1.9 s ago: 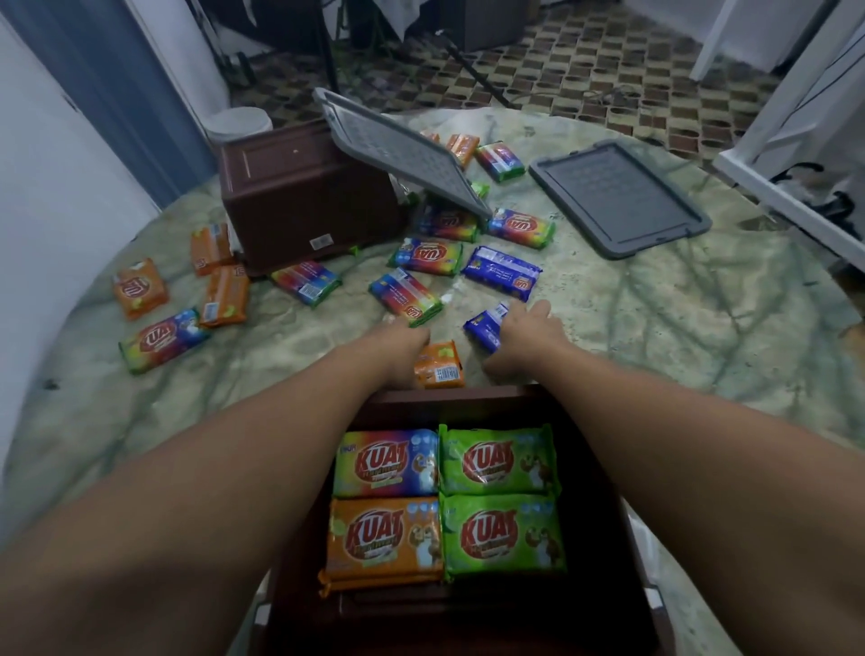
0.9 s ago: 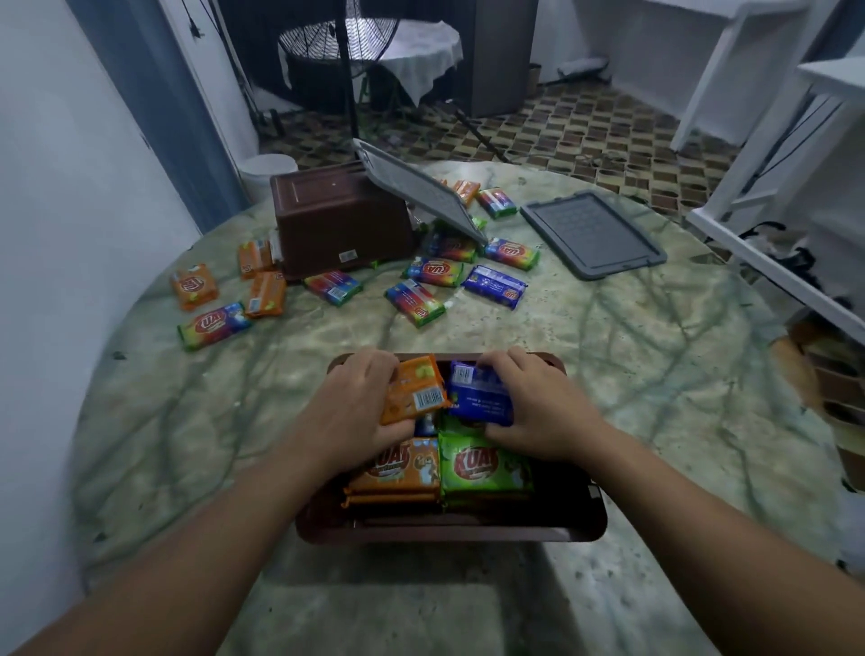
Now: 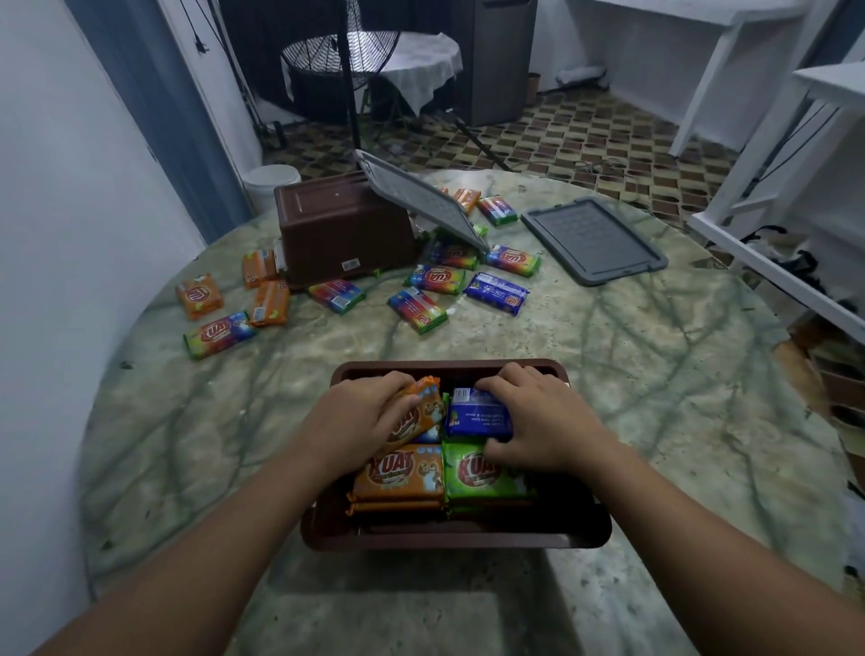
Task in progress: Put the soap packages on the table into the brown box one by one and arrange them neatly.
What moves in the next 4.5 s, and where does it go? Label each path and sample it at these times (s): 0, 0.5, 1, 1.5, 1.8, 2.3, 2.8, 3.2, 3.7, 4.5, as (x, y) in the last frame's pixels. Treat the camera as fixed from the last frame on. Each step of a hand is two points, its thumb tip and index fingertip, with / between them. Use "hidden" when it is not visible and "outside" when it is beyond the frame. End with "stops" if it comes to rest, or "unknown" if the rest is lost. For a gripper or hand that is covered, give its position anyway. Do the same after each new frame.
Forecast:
orange soap package: (411, 411) (412, 415) (410, 416) (411, 416) (410, 415) (410, 415) (410, 415) (410, 415) (410, 415) (410, 386)
blue soap package: (480, 414) (480, 414) (481, 388) (480, 406) (481, 415) (481, 381) (482, 406) (483, 415) (484, 414) (485, 382)
brown box with white latches: (454, 457) (454, 457) (454, 457) (454, 457) (454, 457) (454, 457) (454, 457) (454, 457) (454, 457) (461, 422)
left hand: (414, 394)/(414, 378) (423, 415)/(423, 374) (424, 438)/(425, 388) (422, 438)/(426, 390) (423, 436)/(428, 390) (423, 438)/(427, 392) (423, 439)/(426, 392) (423, 438)/(427, 390) (418, 375)/(406, 343) (424, 345)/(407, 346)
right hand: (481, 440)/(474, 376) (479, 442)/(474, 377) (489, 404)/(479, 372) (481, 400)/(478, 374) (470, 435)/(464, 371) (469, 407)/(493, 373) (474, 427)/(485, 359) (472, 437)/(496, 381) (493, 378)/(504, 340) (486, 341)/(487, 329)

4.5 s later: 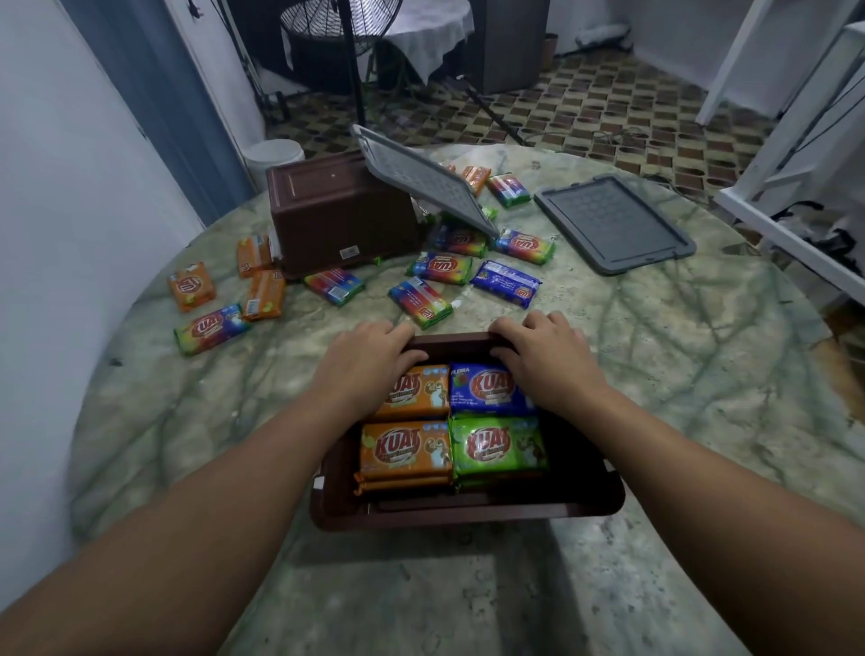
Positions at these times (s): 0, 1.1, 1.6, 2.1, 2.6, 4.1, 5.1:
rainbow soap package: (420, 302) (429, 307) (421, 322) (417, 272) (422, 401) (417, 447) (416, 448)
blue soap package: (506, 281) (494, 271) (487, 296) (472, 262) (492, 370) (498, 436) (495, 440)
left hand: (425, 348)/(407, 348) (407, 316)/(443, 282) (430, 341)/(419, 295) (435, 300)/(407, 258) (436, 441)/(427, 360) (438, 448)/(429, 402) (447, 478)/(432, 413)
right hand: (493, 344)/(494, 329) (477, 300)/(494, 279) (478, 318)/(506, 287) (460, 293)/(483, 246) (486, 408)/(489, 337) (493, 465)/(480, 384) (495, 415)/(482, 392)

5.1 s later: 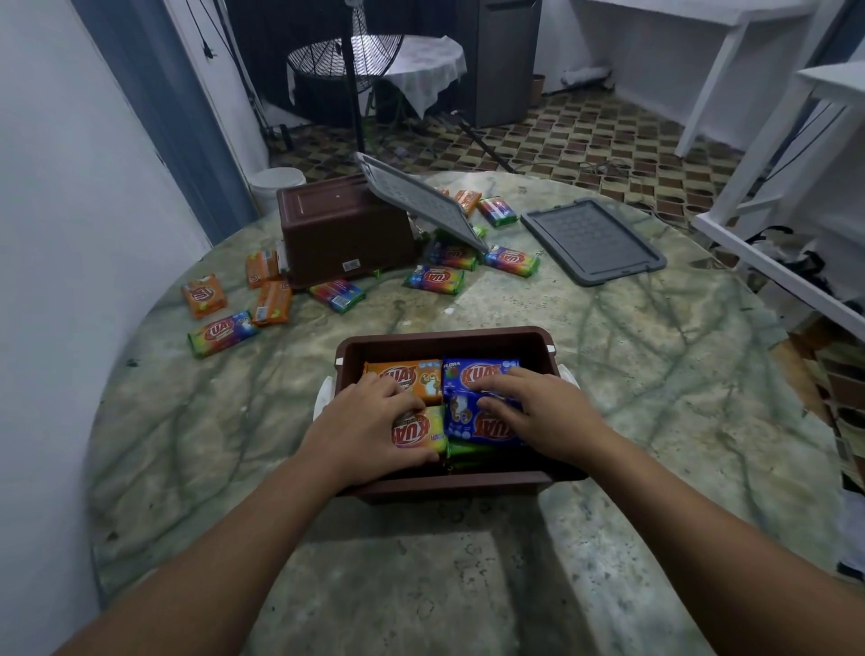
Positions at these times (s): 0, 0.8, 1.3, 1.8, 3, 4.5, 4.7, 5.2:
orange soap package: (404, 379) (404, 379) (404, 379) (404, 379) (404, 379) (395, 381) (355, 387) (263, 400)
blue soap package: (480, 376) (480, 376) (480, 376) (480, 376) (480, 376) (475, 376) (435, 375) (345, 374)
rainbow soap package: (412, 430) (416, 430) (410, 412) (410, 419) (408, 427) (396, 427) (361, 432) (274, 445)
blue soap package: (482, 419) (483, 421) (484, 419) (485, 419) (480, 416) (480, 419) (444, 418) (358, 414)
brown box with white latches: (447, 417) (447, 417) (447, 417) (447, 417) (447, 417) (444, 414) (409, 415) (324, 419)
left hand: (440, 452)/(426, 400) (431, 452)/(426, 401) (404, 392)/(400, 386) (415, 441)/(409, 380) (412, 451)/(412, 397) (346, 374)/(336, 372) (305, 383)/(297, 382) (207, 406)/(200, 411)
right hand: (482, 398)/(471, 380) (481, 403)/(479, 388) (482, 400)/(484, 389) (481, 400)/(486, 391) (480, 451)/(481, 367) (528, 375)/(536, 364) (489, 368)/(494, 358) (397, 357)/(396, 345)

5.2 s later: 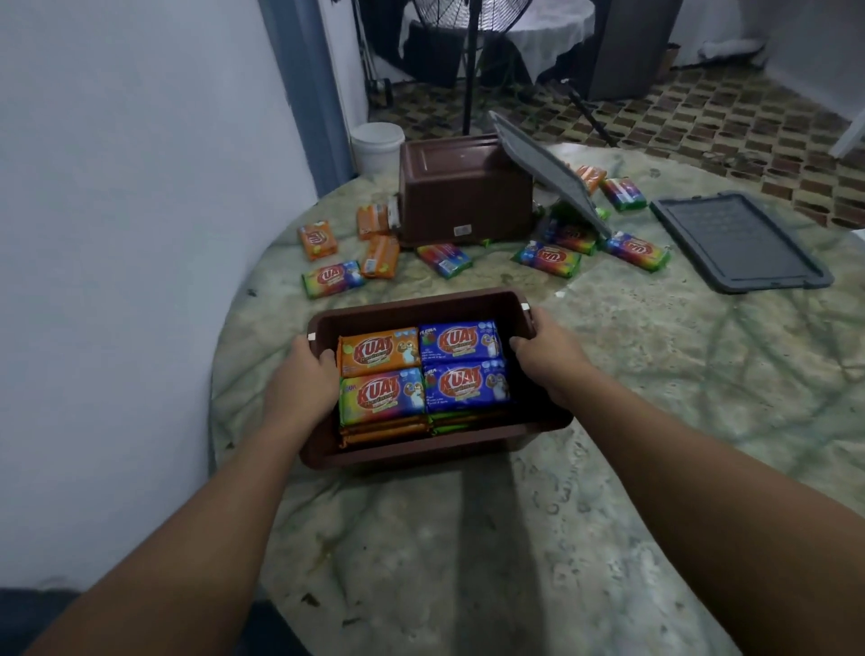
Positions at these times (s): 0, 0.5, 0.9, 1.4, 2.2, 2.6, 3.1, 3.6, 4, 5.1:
orange soap package: (378, 352) (375, 389) (384, 432) (416, 481) (537, 572) (620, 594) (726, 611) (791, 586) (838, 543) outside
blue soap package: (459, 341) (451, 356) (455, 379) (479, 407) (562, 459) (616, 468) (685, 476) (735, 460) (766, 429) (861, 383)
rainbow soap package: (381, 396) (403, 437) (424, 482) (476, 531) (633, 611) (720, 620) (822, 619) outside outside outside
blue soap package: (465, 384) (468, 396) (482, 417) (515, 445) (618, 487) (680, 489) (753, 487) (805, 470) (830, 433) outside
brown box with white latches: (428, 381) (428, 403) (442, 431) (476, 465) (580, 521) (645, 531) (727, 539) (782, 518) (814, 480) outside
left hand: (327, 347)/(317, 350) (315, 403)/(297, 404) (324, 465)/(305, 469) (360, 533)/(332, 543) outside outside outside outside outside outside
right hand: (513, 334)/(513, 321) (504, 340)/(498, 323) (506, 351)/(495, 329) (529, 374)/(503, 347) (596, 401)/(560, 382) (629, 407)/(593, 394) (682, 406)/(637, 392) (721, 394)/(679, 383) (747, 367)/(709, 362) (845, 335)/(805, 323)

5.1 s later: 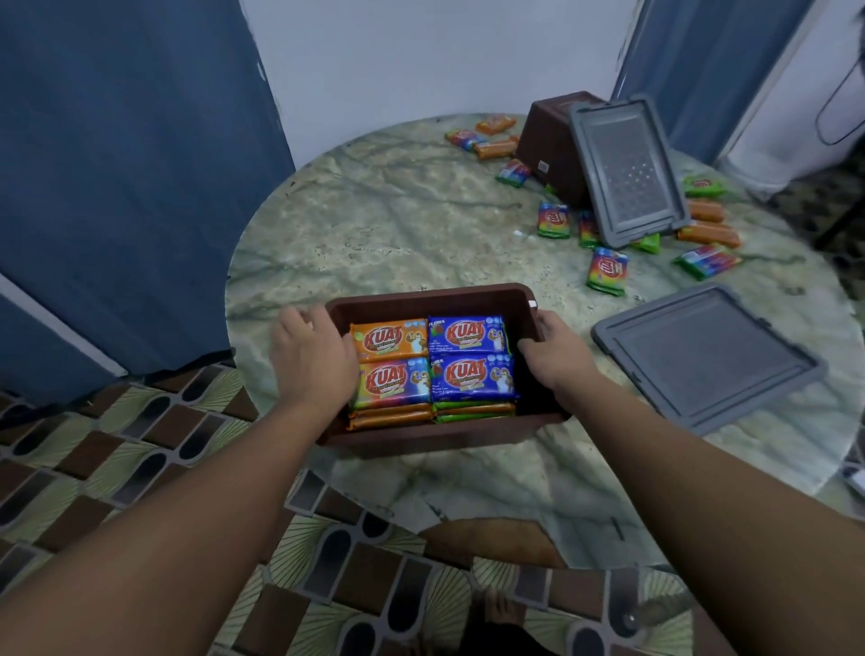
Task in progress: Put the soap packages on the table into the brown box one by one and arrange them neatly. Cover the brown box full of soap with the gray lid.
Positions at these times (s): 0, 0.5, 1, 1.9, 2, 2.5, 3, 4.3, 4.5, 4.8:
brown box with white latches: (437, 371) (439, 429) stops
gray plastic lid: (707, 356) (707, 356) (649, 368) (621, 329) (606, 316) (466, 317) (423, 346) (435, 359) stops
left hand: (346, 334)/(317, 316) (599, 285)/(585, 277) (661, 368)/(615, 350) (635, 283)/(578, 254) (616, 270)/(559, 238) (440, 282)/(374, 257) (379, 320)/(315, 311) (387, 342)/(319, 351) (383, 344)/(332, 343) (372, 341)/(334, 344)
right hand: (525, 338)/(525, 314) (652, 307)/(648, 322) (762, 330)/(762, 325) (725, 307)/(754, 328) (709, 299)/(734, 320) (549, 291)/(588, 283) (483, 310)/(525, 291) (500, 336)/(540, 341) stops

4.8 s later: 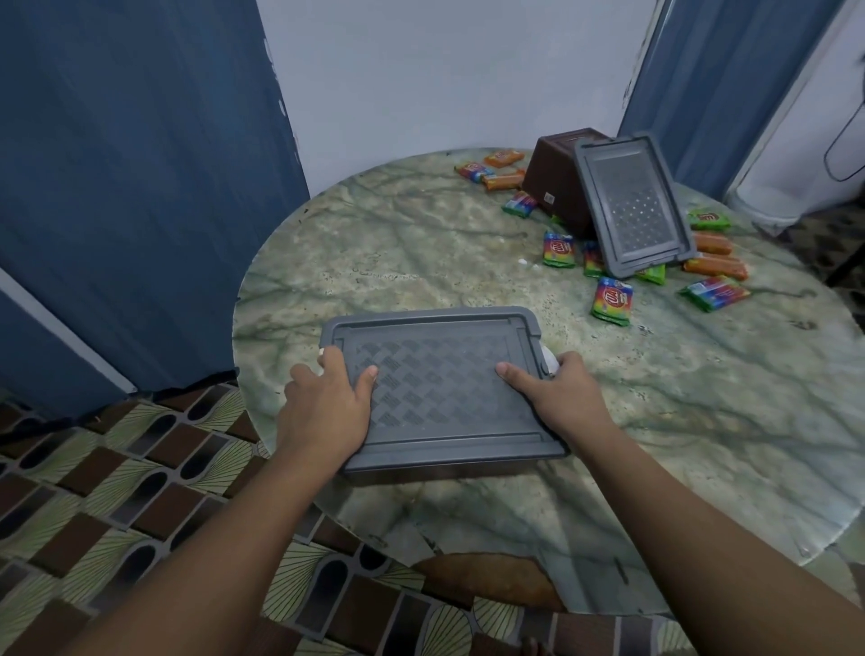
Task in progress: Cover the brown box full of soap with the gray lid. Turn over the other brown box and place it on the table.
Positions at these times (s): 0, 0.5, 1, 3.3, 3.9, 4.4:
gray plastic lid: (634, 204) (634, 204) (634, 204) (636, 226) (643, 362) (634, 424)
left hand: (370, 365)/(333, 367) (371, 365)/(332, 368) (448, 325)/(445, 330) (623, 256)/(605, 279) (665, 340)/(599, 364) (628, 406)/(537, 427)
right hand: (501, 361)/(545, 368) (529, 351)/(538, 360) (561, 336)/(564, 344) (699, 191)/(695, 195) (678, 319)/(676, 317) (679, 377)/(679, 373)

